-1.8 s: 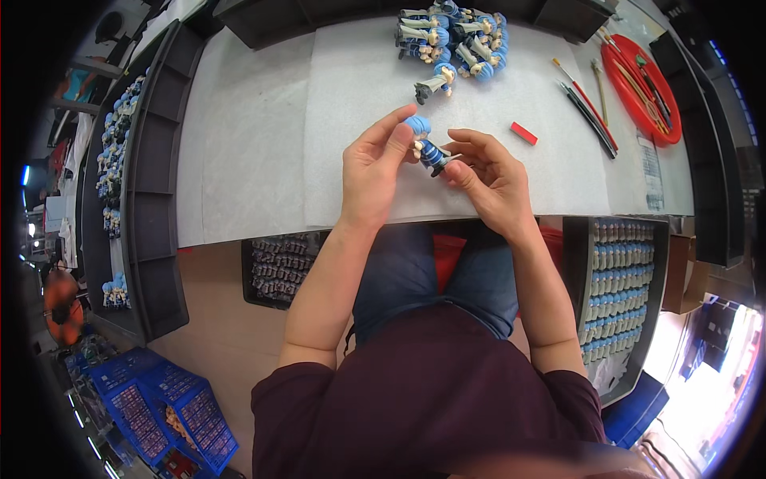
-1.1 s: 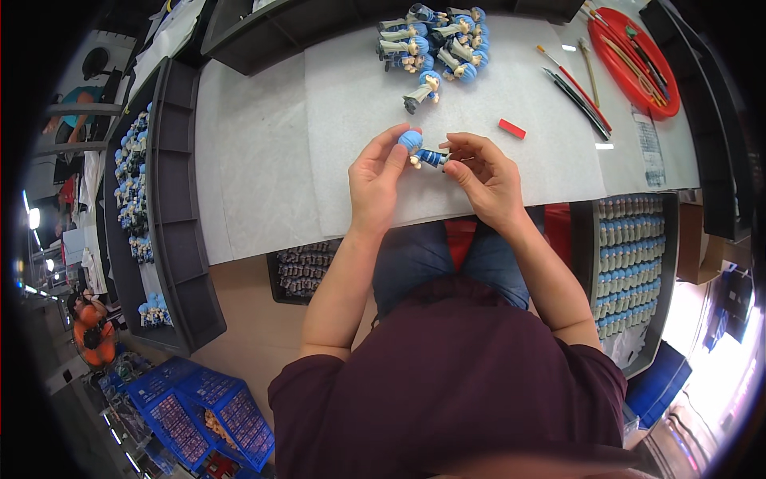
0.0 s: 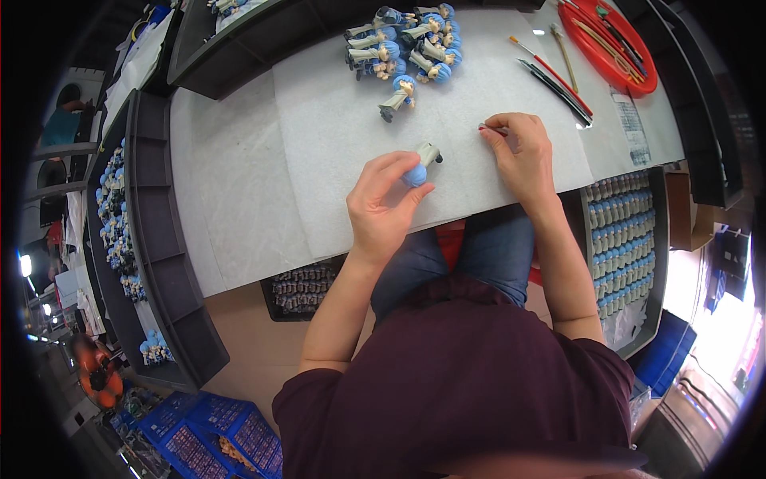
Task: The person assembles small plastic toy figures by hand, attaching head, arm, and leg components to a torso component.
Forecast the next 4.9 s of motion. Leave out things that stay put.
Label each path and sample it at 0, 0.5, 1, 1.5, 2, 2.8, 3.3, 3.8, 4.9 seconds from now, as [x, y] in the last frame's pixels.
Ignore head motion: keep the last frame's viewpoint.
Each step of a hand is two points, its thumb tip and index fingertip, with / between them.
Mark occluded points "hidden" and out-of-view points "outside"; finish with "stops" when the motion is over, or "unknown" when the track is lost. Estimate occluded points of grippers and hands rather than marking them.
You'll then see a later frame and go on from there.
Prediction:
blue-haired toy figure: [423, 164] [422, 163] [418, 163] [419, 164] [411, 162] [424, 163] [413, 163] [546, 172] hidden
small red sanding block: [488, 128] [433, 158] [432, 153] hidden hidden [475, 133] stops
left hand: [426, 189]/[416, 160] [424, 185]/[417, 155] [424, 181]/[417, 154] [431, 182]/[416, 157] [394, 154]/[388, 135] [388, 146]/[407, 140] [395, 167]/[388, 136] [388, 172]/[392, 143] [405, 156]/[405, 140]
right hand: [487, 133]/[491, 123] [439, 153]/[439, 148] [444, 144]/[444, 140] [439, 156]/[439, 152] [458, 157]/[455, 127] [448, 175]/[437, 158] [446, 189]/[445, 141] [544, 187]/[560, 170] [627, 317]/[636, 316]

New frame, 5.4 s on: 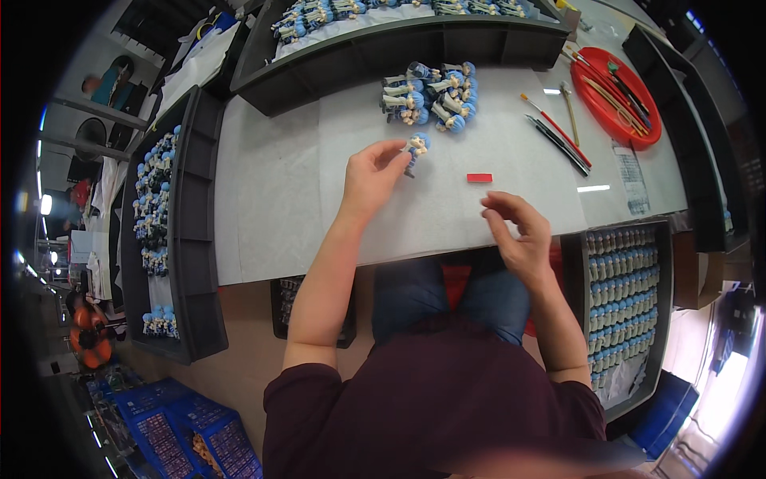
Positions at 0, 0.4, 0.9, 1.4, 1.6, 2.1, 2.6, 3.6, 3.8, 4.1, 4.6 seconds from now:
blue-haired toy figure: [414, 153] [421, 184] [403, 186] [404, 190] [404, 188] [405, 188] [406, 191] [410, 186] [412, 186] [414, 185] [403, 194]
left hand: [410, 158]/[404, 144] [400, 185]/[405, 172] [378, 175]/[392, 161] unknown
right hand: [487, 217]/[490, 191] [429, 199]/[427, 177] [427, 195]/[418, 180] [420, 207]/[417, 184] [414, 214]/[415, 183] [414, 215]/[416, 181] [413, 219]/[415, 182] [423, 207]/[429, 170] [423, 204]/[431, 168] [425, 204]/[432, 168] [425, 209]/[419, 173]

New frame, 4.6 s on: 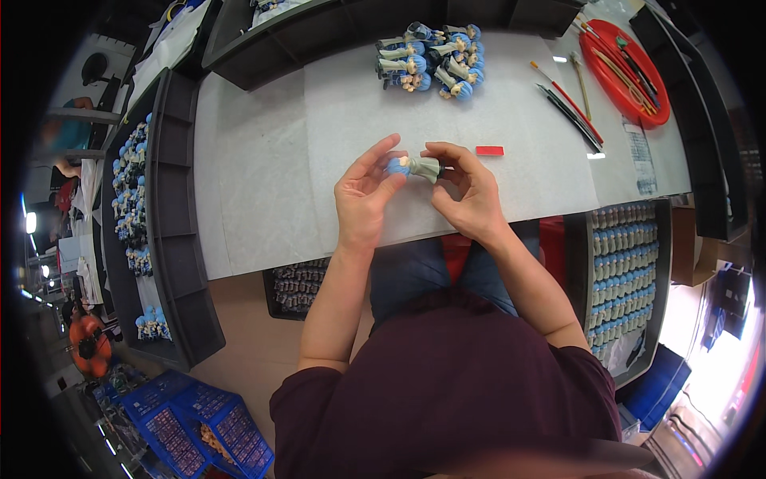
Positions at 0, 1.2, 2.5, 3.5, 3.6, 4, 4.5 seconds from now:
blue-haired toy figure: [414, 169] [603, 354] hidden hidden hidden hidden hidden
blue-haired toy figure: [402, 65] hidden [425, 157] stops
left hand: [405, 176]/[394, 140] [387, 161]/[393, 144] [431, 174]/[408, 128] [395, 147]/[409, 134] [396, 148]/[409, 134] [406, 154]/[411, 137] [408, 159]/[408, 136]
right hand: [439, 184]/[432, 145] [602, 358]/[608, 353] [439, 183]/[448, 135] [426, 196]/[432, 154] [427, 195]/[432, 153] [428, 198]/[434, 154] [432, 193]/[443, 147]

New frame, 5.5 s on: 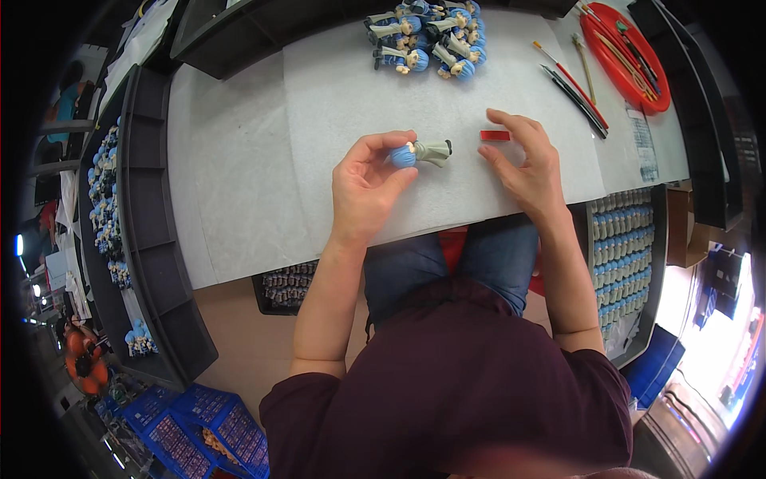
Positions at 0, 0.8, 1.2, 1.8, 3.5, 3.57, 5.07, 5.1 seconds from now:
blue-haired toy figure: [420, 153] [427, 160] [422, 163] [430, 161] [431, 153] [429, 153] [446, 171] [446, 172]
small red sanding block: [496, 135] [464, 135] [446, 148] [483, 113] [507, 117] [507, 117] [504, 148] [503, 148]
left hand: [415, 173]/[407, 142] [426, 181]/[416, 154] [430, 185]/[418, 161] [429, 184]/[417, 159] [414, 170]/[413, 126] [413, 170]/[409, 123] [447, 206]/[439, 175] [447, 207]/[439, 176]
right hand: [494, 147]/[493, 118] [462, 145]/[457, 127] [450, 146]/[441, 130] [486, 121]/[482, 110] [444, 174]/[450, 138] [444, 173]/[450, 136] [513, 149]/[500, 136] [511, 149]/[500, 136]

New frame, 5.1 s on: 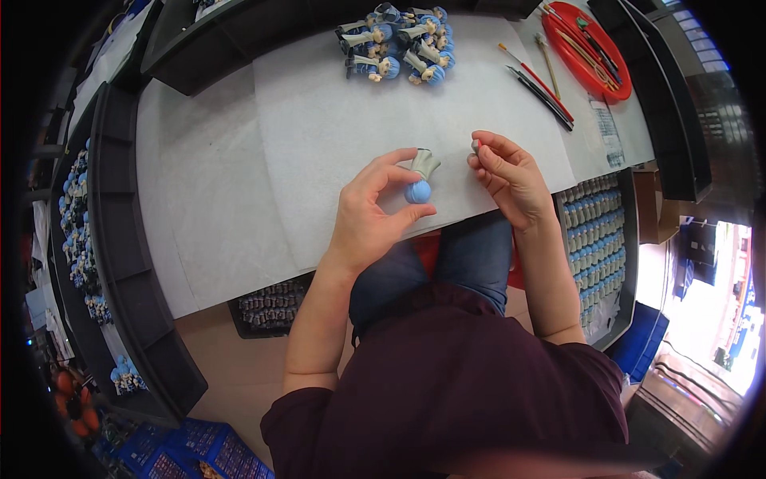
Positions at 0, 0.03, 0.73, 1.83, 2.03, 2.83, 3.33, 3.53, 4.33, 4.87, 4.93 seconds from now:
blue-haired toy figure: [421, 175] [421, 175] [421, 175] [427, 178] [423, 178] [399, 156] stops
small red sanding block: [476, 147] [476, 148] [485, 150] [458, 158] [461, 149] [535, 213] [558, 225] [546, 215] [559, 213] [550, 244] [549, 248]
left hand: [425, 209]/[416, 179] [425, 210]/[416, 180] [429, 210]/[417, 181] [434, 211]/[424, 183] [432, 212]/[422, 186] [522, 205]/[524, 204] [556, 220]/[555, 222] [548, 215]/[551, 217] [545, 209]/[541, 205] [574, 230]/[574, 208] [540, 201]/[532, 189]
right hand: [485, 147]/[470, 136] [483, 148]/[471, 136] [489, 141]/[481, 127] [445, 159]/[463, 148] [450, 150]/[466, 139] [520, 216]/[560, 200] [598, 182]/[610, 167] [594, 193]/[609, 172] [564, 218]/[562, 211] [545, 246]/[540, 243] [557, 249]/[550, 246]

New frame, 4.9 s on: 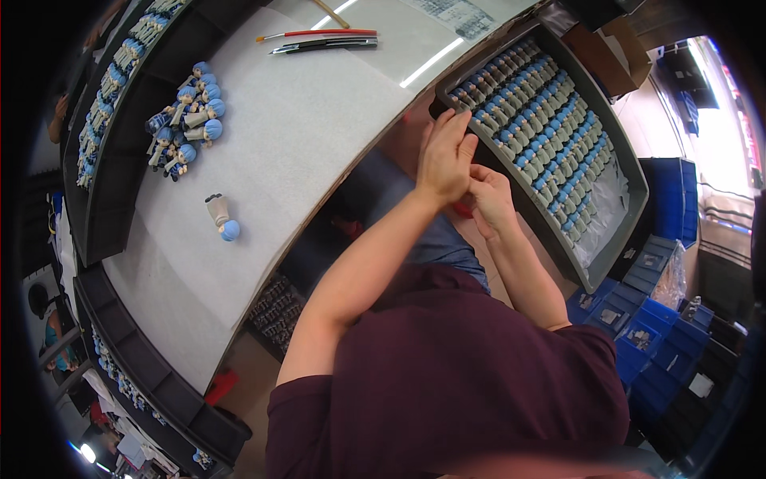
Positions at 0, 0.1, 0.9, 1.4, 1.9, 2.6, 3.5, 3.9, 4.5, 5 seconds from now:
blue-haired toy figure: [223, 217] [223, 217] [223, 217] [223, 217] [271, 194] [426, 159] [585, 190] hidden hidden hidden
small red sanding block: [458, 169] [461, 173] [405, 79] [343, 94] [288, 114] stops
left hand: [474, 137]/[466, 112] [426, 128]/[417, 120] [438, 177]/[449, 205] [244, 235]/[215, 231] [273, 217]/[251, 187] [403, 174]/[396, 139] [306, 186]/[306, 168] [282, 200]/[277, 185] [240, 229]/[233, 216] [198, 227]/[185, 205]
right hand: [458, 173]/[453, 173] [468, 170]/[461, 169] [414, 81]/[420, 72] [252, 127]/[258, 117] [284, 186]/[270, 160] [456, 168]/[466, 139] [587, 196]/[587, 186] [593, 134]/[599, 120] [162, 131]/[133, 136] [203, 197]/[206, 184]

